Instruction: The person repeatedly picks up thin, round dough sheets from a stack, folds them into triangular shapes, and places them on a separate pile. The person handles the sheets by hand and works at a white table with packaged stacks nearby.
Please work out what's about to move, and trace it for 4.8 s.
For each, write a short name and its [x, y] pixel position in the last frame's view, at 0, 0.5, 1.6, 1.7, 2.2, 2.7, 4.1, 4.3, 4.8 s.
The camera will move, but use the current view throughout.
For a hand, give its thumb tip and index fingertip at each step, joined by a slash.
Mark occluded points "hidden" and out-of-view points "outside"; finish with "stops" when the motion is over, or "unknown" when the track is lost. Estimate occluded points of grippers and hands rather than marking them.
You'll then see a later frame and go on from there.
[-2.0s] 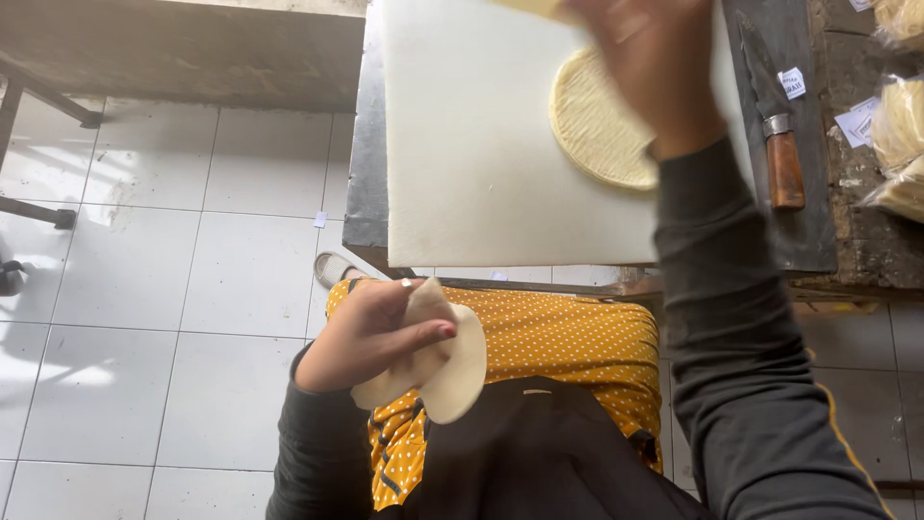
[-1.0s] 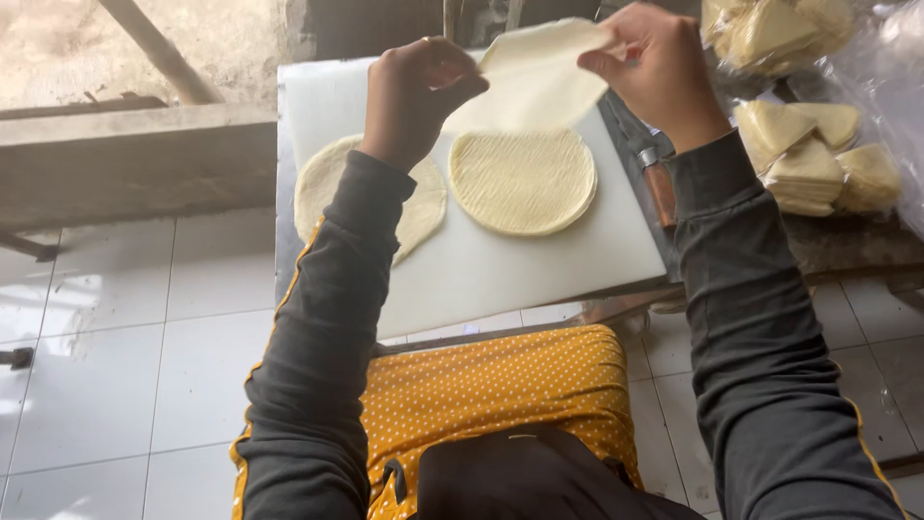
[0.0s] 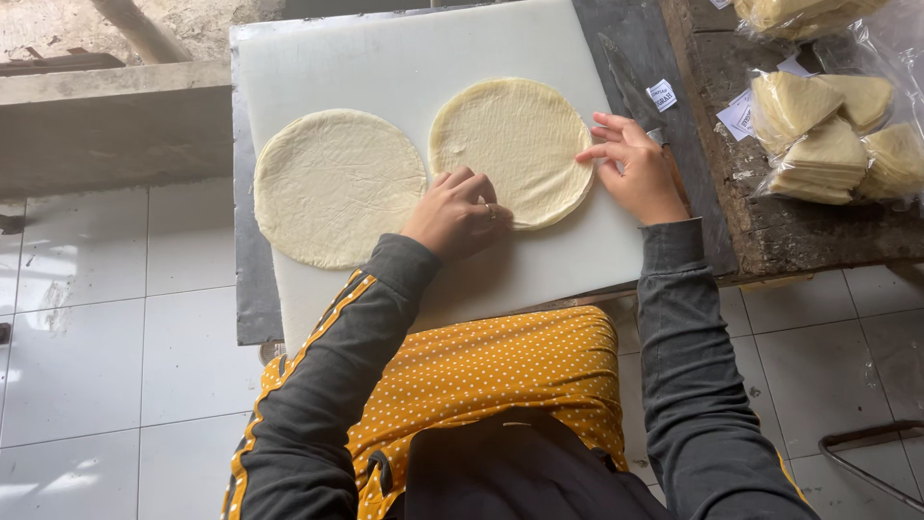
round dough sheet: [339, 188] [339, 188] [295, 187] [292, 186] [296, 187] [298, 184] [291, 169] [304, 171] [329, 177]
left hand: [502, 224]/[501, 218] [410, 201]/[402, 200] [385, 193]/[368, 188] [383, 192]/[371, 188] [369, 192]/[371, 192] [378, 193]/[373, 192] [315, 154]/[329, 149] [365, 182]/[368, 171] [330, 190]/[311, 160]
right hand: [600, 161]/[582, 157] [470, 192]/[461, 199] [390, 177]/[383, 181] [390, 178]/[382, 181] [382, 183]/[378, 186] [386, 183]/[380, 187] [366, 217]/[364, 180] [376, 184]/[378, 164] [369, 182]/[364, 164]

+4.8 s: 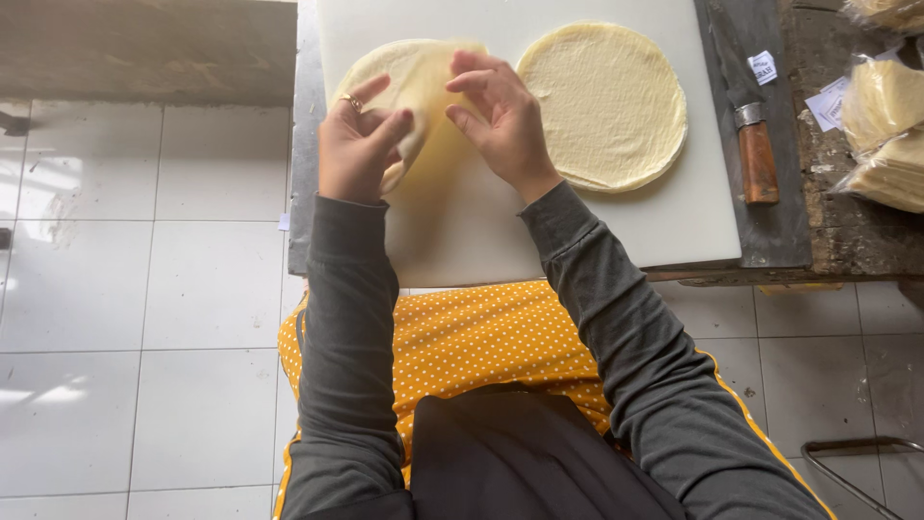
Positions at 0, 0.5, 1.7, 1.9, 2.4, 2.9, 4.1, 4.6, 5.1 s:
round dough sheet: [411, 101] [419, 82] [418, 90] [413, 82] [409, 79] [408, 81] [446, 116] [458, 117] [474, 142]
round dough sheet: hidden hidden hidden hidden hidden hidden [397, 72] [397, 79] [423, 133]
left hand: [407, 117]/[387, 84] [411, 107]/[421, 94] [440, 145]/[437, 139] [436, 141]/[438, 138] [438, 137]/[442, 139] [436, 135]/[439, 138] [406, 114]/[420, 96] [420, 104]/[425, 93] [432, 112]/[422, 95]
right hand: [450, 114]/[448, 94] [448, 108]/[456, 85] [452, 122]/[457, 96] [455, 119]/[457, 110] [461, 127]/[449, 123] [453, 146]/[447, 133] [472, 113]/[458, 92] [471, 101]/[465, 86] [470, 106]/[473, 91]

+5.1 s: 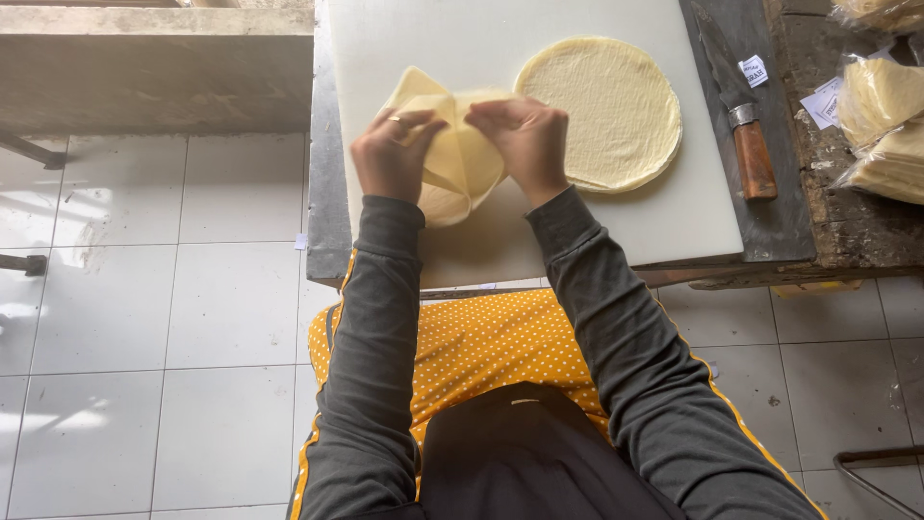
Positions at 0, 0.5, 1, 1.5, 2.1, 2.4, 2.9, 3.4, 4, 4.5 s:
round dough sheet: [476, 152] [488, 164] [487, 157] [545, 145] [752, 141] [664, 87] [389, 82] stops
round dough sheet: [429, 144] [433, 164] [431, 163] [434, 155] [430, 180] [333, 276] [413, 274] [528, 118] [530, 107] [531, 92]
left hand: [437, 125]/[426, 109] [441, 127]/[416, 120] [427, 113]/[415, 110] [392, 99]/[395, 96] [348, 161]/[365, 166] [299, 239]/[318, 237] [404, 226]/[420, 223] [488, 88]/[493, 86] [465, 109]/[453, 48] [566, 146]/[546, 127]
right hand: [472, 118]/[475, 104] [472, 122]/[490, 97] [482, 102]/[495, 123] [588, 73]/[575, 90] [852, 53]/[829, 74] outside/[700, 1] [492, 79]/[503, 54] [572, 70]/[561, 63] [587, 79]/[613, 43] [590, 87]/[604, 48]

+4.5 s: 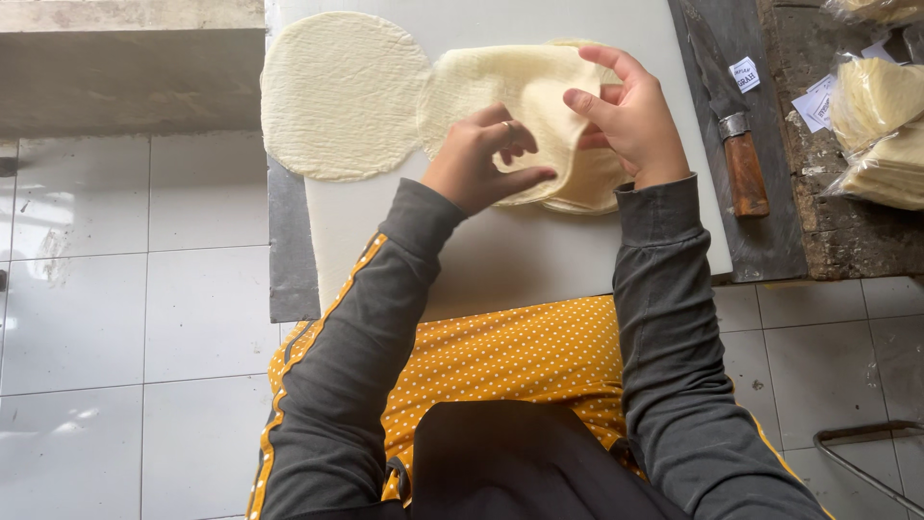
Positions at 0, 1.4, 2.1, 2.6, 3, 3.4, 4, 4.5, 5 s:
left hand: [543, 166]/[522, 145] [502, 126]/[506, 124] [506, 126]/[512, 124] [506, 129]/[511, 126] [507, 131]/[509, 126] [507, 130]/[508, 127] [509, 135]/[508, 129] [504, 122]/[506, 110] [513, 117]/[501, 117]
right hand: [569, 97]/[584, 50] [523, 127]/[522, 116] [531, 124]/[527, 117] [531, 129]/[527, 122] [529, 132]/[526, 122] [528, 133]/[525, 122] [522, 135]/[525, 126] [538, 116]/[543, 111] [544, 122]/[533, 118]

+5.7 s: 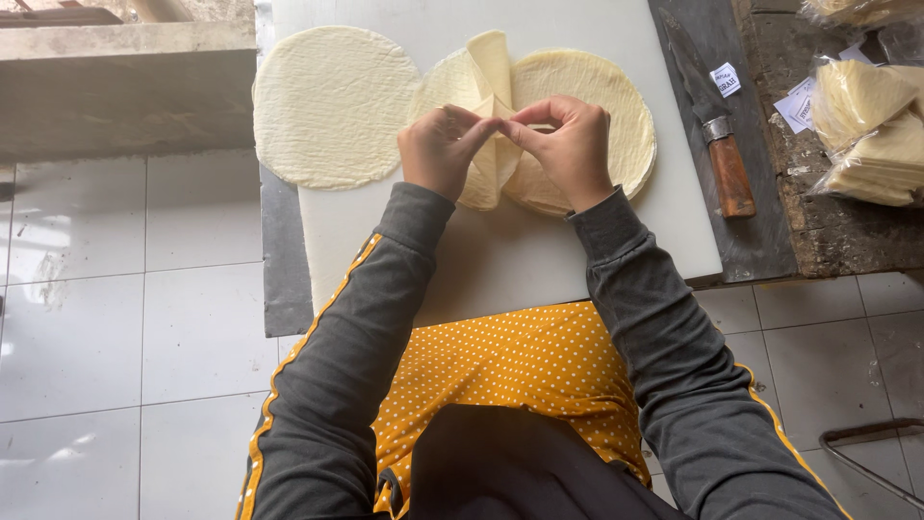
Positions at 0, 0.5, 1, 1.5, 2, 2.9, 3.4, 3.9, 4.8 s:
round dough sheet: [476, 104] [483, 118] [481, 135] [472, 142] [475, 149] [502, 164] [508, 157] [501, 146] [500, 133]
dark gray tabletop under a white board: [749, 140] [749, 140] [753, 158] [755, 159] [773, 178] stops
left hand: [495, 122]/[476, 125] [483, 122]/[464, 106] [483, 134]/[462, 126] [481, 150]/[460, 145] [480, 139]/[468, 133] [507, 135]/[492, 118] [505, 126]/[492, 121] [513, 118]/[500, 99] [522, 131]/[508, 120]
right hand: [507, 123]/[518, 121] [533, 112]/[546, 100] [774, 207]/[775, 206] [771, 213]/[774, 203] [759, 207]/[799, 175] [516, 124]/[518, 121] [539, 127]/[545, 119] [527, 124]/[541, 108] [533, 113]/[538, 117]

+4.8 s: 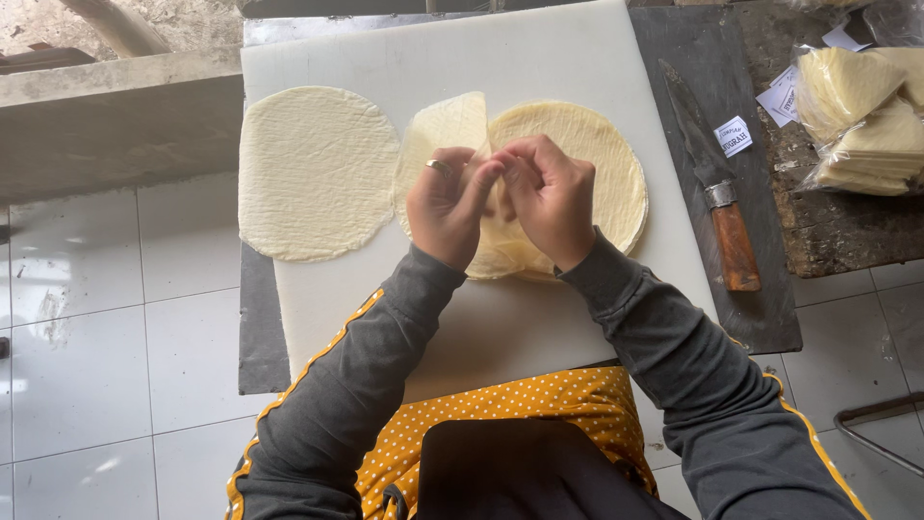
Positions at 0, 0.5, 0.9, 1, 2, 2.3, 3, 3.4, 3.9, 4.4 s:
round dough sheet: [469, 173] [471, 168] [478, 185] [482, 186] [481, 194] [483, 193] [492, 206] [493, 189] [485, 202] [485, 232]
left hand: [492, 169]/[477, 157] [479, 161]/[474, 147] [474, 153]/[463, 149] [465, 147]/[458, 145] [472, 161]/[468, 137] [468, 156]/[459, 151] [487, 162]/[474, 150] [471, 149]/[471, 136] [473, 133]/[458, 128] [451, 164]/[458, 159]
right hand: [498, 155]/[505, 155] [505, 149]/[514, 147] [511, 144]/[516, 146] [525, 128]/[529, 137] [487, 155]/[502, 146] [497, 144]/[499, 145] [507, 142]/[506, 143] [512, 147]/[515, 135] [514, 147]/[515, 149] [485, 177]/[497, 167]

